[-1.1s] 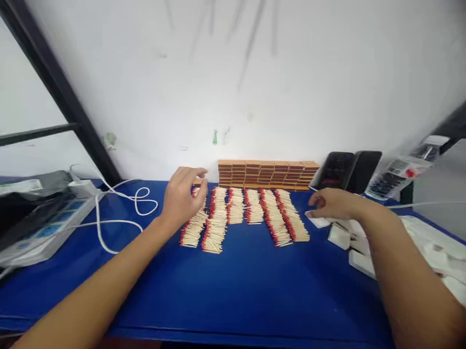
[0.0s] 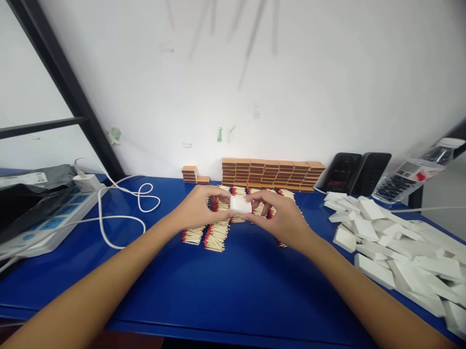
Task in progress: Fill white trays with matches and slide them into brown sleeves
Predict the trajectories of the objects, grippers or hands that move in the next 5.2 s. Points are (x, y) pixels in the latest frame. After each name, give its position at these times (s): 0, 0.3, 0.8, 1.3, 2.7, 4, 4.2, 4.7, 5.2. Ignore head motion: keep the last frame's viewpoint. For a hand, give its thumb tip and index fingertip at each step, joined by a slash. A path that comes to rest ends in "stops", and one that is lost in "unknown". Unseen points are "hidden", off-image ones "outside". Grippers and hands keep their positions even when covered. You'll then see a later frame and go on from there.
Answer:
white matchbox tray: (240, 205) (239, 203) (235, 197) (236, 203) (237, 205) (248, 220) (247, 220) (237, 206) (238, 207)
red-tipped match: hidden hidden hidden (257, 226) (256, 228) (248, 218) hidden hidden hidden
left hand: (235, 214)/(236, 203) (232, 211)/(233, 200) (230, 205)/(231, 196) (232, 210)/(230, 203) (232, 212)/(230, 206) (242, 229)/(243, 216) (243, 228)/(245, 214) (231, 212)/(231, 202) (233, 214)/(232, 203)
right hand: (243, 214)/(246, 203) (248, 218)/(250, 206) (263, 226)/(263, 227) (264, 226)/(263, 228) (261, 229)/(263, 232) (251, 217)/(255, 222) (251, 222)/(254, 227) (265, 226)/(266, 230) (265, 227)/(264, 231)

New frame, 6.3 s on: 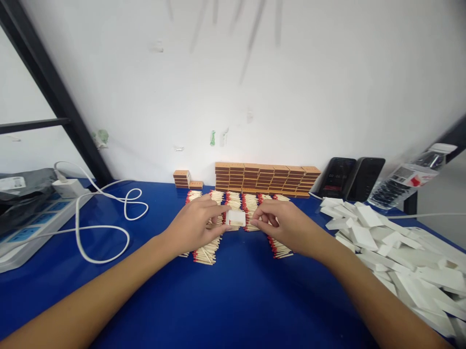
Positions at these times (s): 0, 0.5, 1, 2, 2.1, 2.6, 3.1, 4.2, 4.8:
white matchbox tray: (236, 218) (232, 215) (232, 217) (242, 226) (242, 223) (239, 217) (232, 209) (232, 214) (240, 222)
red-tipped match: hidden hidden (251, 234) (242, 225) (242, 222) hidden hidden hidden hidden
red-tipped match: hidden hidden hidden hidden hidden hidden hidden (248, 243) (242, 221)
left hand: (230, 227)/(233, 213) (227, 224)/(227, 209) (228, 225)/(227, 213) (239, 236)/(241, 222) (238, 234)/(240, 220) (236, 228)/(235, 215) (230, 217)/(227, 204) (228, 223)/(227, 209) (236, 230)/(236, 217)
right hand: (253, 221)/(255, 228) (259, 233)/(259, 239) (258, 233)/(259, 238) (244, 225)/(245, 227) (249, 224)/(248, 227) (253, 215)/(255, 221) (263, 234)/(265, 238) (255, 245)/(260, 249) (250, 221)/(254, 226)

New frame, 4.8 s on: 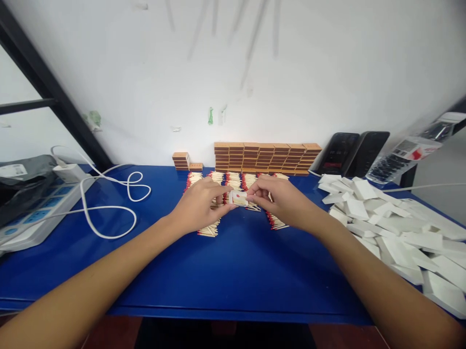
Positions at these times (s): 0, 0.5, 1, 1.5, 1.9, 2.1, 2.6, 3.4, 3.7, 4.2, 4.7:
white matchbox tray: (239, 199) (238, 195) (235, 192) (234, 190) (234, 193) (234, 192) (235, 193) stops
left hand: (235, 206)/(235, 195) (237, 203)/(232, 189) stops
right hand: (248, 198)/(252, 202) (250, 195)/(256, 202) (256, 209)/(261, 210) (259, 215)/(264, 218) (259, 215)/(260, 213) (258, 214)/(261, 214) (259, 215)/(262, 217) (260, 216)/(261, 219) (259, 216)/(260, 220) stops

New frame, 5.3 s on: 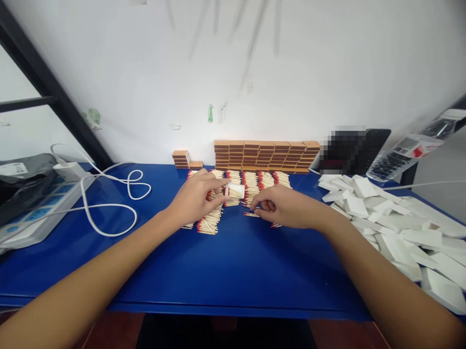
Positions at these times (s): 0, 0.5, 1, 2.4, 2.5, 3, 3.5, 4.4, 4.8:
white matchbox tray: (234, 191) (237, 192) (235, 191) (243, 200) (243, 200) (241, 201) (233, 186) (235, 189) (237, 195)
red-tipped match: (251, 214) (250, 215) (251, 214) (243, 199) (243, 199) hidden hidden hidden hidden
red-tipped match: hidden hidden hidden hidden hidden hidden (249, 209) (247, 211) (245, 193)
left hand: (229, 198)/(232, 183) (231, 199)/(232, 184) (231, 199)/(232, 185) (240, 209)/(241, 193) (240, 210)/(242, 194) (241, 212)/(241, 197) (232, 193)/(229, 182) (233, 196)/(230, 186) (235, 202)/(232, 187)
right hand: (260, 214)/(253, 216) (259, 220)/(257, 221) (260, 217)/(260, 220) (248, 201)/(250, 204) (246, 201)/(249, 204) (244, 203)/(246, 207) (256, 210)/(257, 212) (255, 212)/(261, 216) (253, 195)/(258, 200)

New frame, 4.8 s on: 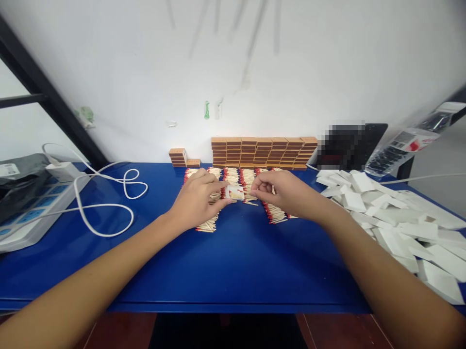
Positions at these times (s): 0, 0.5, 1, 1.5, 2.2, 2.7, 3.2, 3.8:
red-tipped match: hidden hidden hidden (254, 196) (242, 191) (242, 191) hidden hidden
right hand: (251, 193)/(256, 198) (251, 191)/(257, 197) (251, 204)/(251, 206) (260, 196)/(262, 200) (248, 193)/(253, 194) (247, 191)/(251, 197) (256, 202)/(254, 206) (255, 206)/(254, 210)

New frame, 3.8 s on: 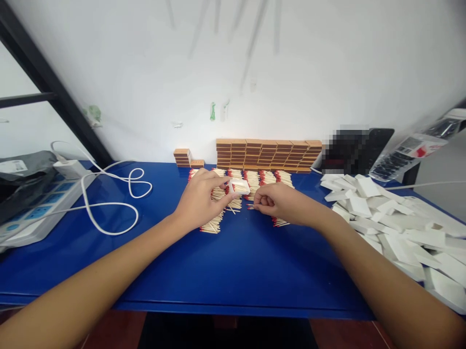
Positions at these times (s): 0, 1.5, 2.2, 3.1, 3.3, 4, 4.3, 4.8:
red-tipped match: hidden hidden hidden hidden hidden (256, 203) (250, 202) (246, 193)
right hand: (259, 207)/(258, 211) (257, 195)/(259, 200) (259, 206)/(257, 210) (260, 210)/(260, 213) (258, 201)/(260, 206) (258, 198)/(259, 202) (259, 204)/(258, 208) (254, 195)/(258, 199)

